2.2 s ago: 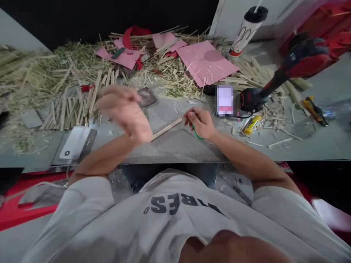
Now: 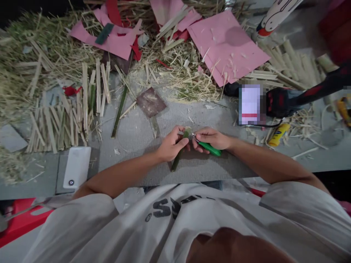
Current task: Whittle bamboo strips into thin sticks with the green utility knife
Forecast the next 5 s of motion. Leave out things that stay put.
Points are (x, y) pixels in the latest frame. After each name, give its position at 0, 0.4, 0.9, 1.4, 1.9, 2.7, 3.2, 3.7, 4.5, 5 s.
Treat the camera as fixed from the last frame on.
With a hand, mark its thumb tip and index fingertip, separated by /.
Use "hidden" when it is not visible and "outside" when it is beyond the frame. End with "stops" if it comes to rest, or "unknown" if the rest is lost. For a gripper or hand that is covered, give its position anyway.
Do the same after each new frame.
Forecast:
left hand: (190, 138)/(186, 135) (192, 141)/(187, 136) (194, 144)/(187, 138) (199, 143)/(189, 139) (198, 144)/(187, 140) (198, 143)/(187, 139) (198, 142)/(188, 138) (199, 140)/(185, 137) (195, 137)/(185, 137) (193, 138)/(185, 137)
right hand: (195, 136)/(196, 148) (193, 140)/(193, 148) (194, 142)/(194, 150) (192, 141)/(196, 147) (192, 141)/(194, 149) (192, 142)/(194, 148) (192, 141)/(194, 148) (190, 142)/(195, 148) (187, 143)/(193, 147) (187, 143)/(192, 147)

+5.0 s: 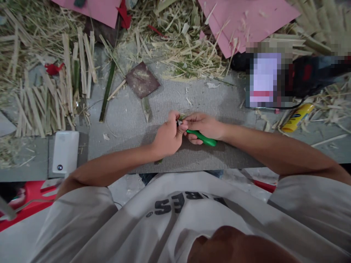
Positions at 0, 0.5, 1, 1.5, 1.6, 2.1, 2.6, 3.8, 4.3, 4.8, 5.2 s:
left hand: (187, 121)/(180, 122) (185, 127)/(176, 120) (196, 126)/(180, 122) (191, 124)/(180, 122) (191, 124)/(181, 122) (192, 126)/(181, 123) (190, 125)/(179, 123) (193, 129)/(178, 123) (192, 127)/(179, 123) (189, 125)/(179, 122) (189, 128)/(179, 122)

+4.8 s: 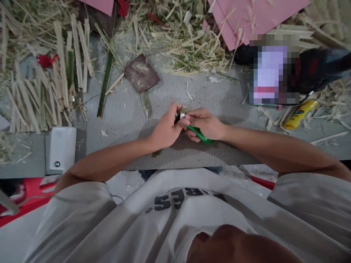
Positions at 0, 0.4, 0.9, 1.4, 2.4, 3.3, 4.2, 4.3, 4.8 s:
right hand: (181, 118)/(188, 128) (182, 121)/(188, 129) (181, 121)/(188, 130) (181, 120)/(188, 129) (181, 124)/(190, 131) (185, 113)/(190, 126) (186, 105)/(190, 120) (187, 112)/(191, 124) (181, 123)/(191, 129)

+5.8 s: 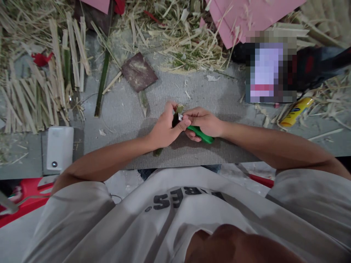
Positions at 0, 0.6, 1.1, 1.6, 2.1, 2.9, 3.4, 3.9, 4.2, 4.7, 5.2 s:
left hand: (190, 122)/(179, 113) (187, 121)/(178, 114) (188, 123)/(179, 114) (188, 121)/(178, 114) (192, 122)/(178, 113) (188, 119)/(177, 112) (191, 125)/(176, 117) (191, 125)/(176, 120) (192, 122)/(175, 120) (191, 123)/(178, 118) (191, 121)/(177, 117)
right hand: (179, 121)/(189, 127) (178, 117)/(187, 127) (179, 120)/(186, 129) (180, 115)/(186, 126) (181, 120)/(188, 128) (179, 114)/(187, 125) stops

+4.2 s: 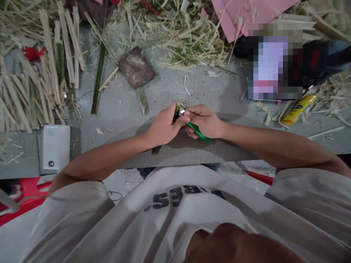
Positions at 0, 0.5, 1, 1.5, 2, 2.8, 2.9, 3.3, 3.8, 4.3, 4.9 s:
green utility knife: (195, 128) (200, 126) (197, 127) (195, 126) (197, 125) (198, 123) (198, 121) (200, 125) (203, 128) (200, 129) (199, 129)
short green bamboo strip: (169, 129) (169, 129) (168, 127) (169, 126) (170, 133) (179, 131) (177, 129) (173, 127) (170, 128) stops
left hand: (192, 120)/(175, 118) (191, 121)/(177, 116) (191, 119)/(176, 115) (188, 114)/(176, 112) (184, 106)/(176, 123) (190, 120)/(182, 111) (188, 117)/(180, 113) (187, 113)/(180, 113) (190, 128)/(182, 119) (192, 127)/(178, 120) (194, 124)/(177, 120)
right hand: (180, 115)/(189, 124) (182, 116)/(189, 125) (180, 114)/(189, 124) (184, 107)/(189, 120) (182, 112)/(189, 118) (185, 101)/(191, 111) (189, 99)/(190, 112) (187, 114)/(188, 126) (184, 120)/(190, 130) (185, 121)/(189, 130) (184, 120)/(191, 128)

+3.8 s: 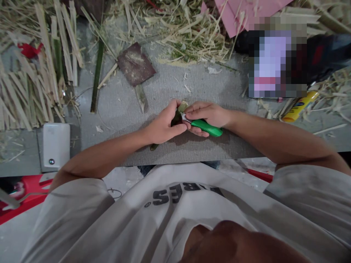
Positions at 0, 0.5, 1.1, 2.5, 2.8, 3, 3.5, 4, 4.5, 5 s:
green utility knife: (202, 126) (200, 126) (199, 126) (198, 127) (195, 127) (200, 126) (201, 128) (201, 127) (198, 128) (196, 130)
left hand: (189, 126)/(182, 116) (191, 124)/(177, 118) (194, 122)/(177, 118) (190, 121)/(178, 118) (188, 115)/(177, 115) (191, 121)/(179, 112) (191, 124)/(181, 115) stops
right hand: (184, 118)/(189, 127) (184, 119)/(188, 128) (183, 117)/(191, 126) (182, 116)/(188, 127) (183, 111)/(186, 123) (182, 115)/(189, 125) (183, 119)/(191, 128) (181, 120)/(189, 130) stops

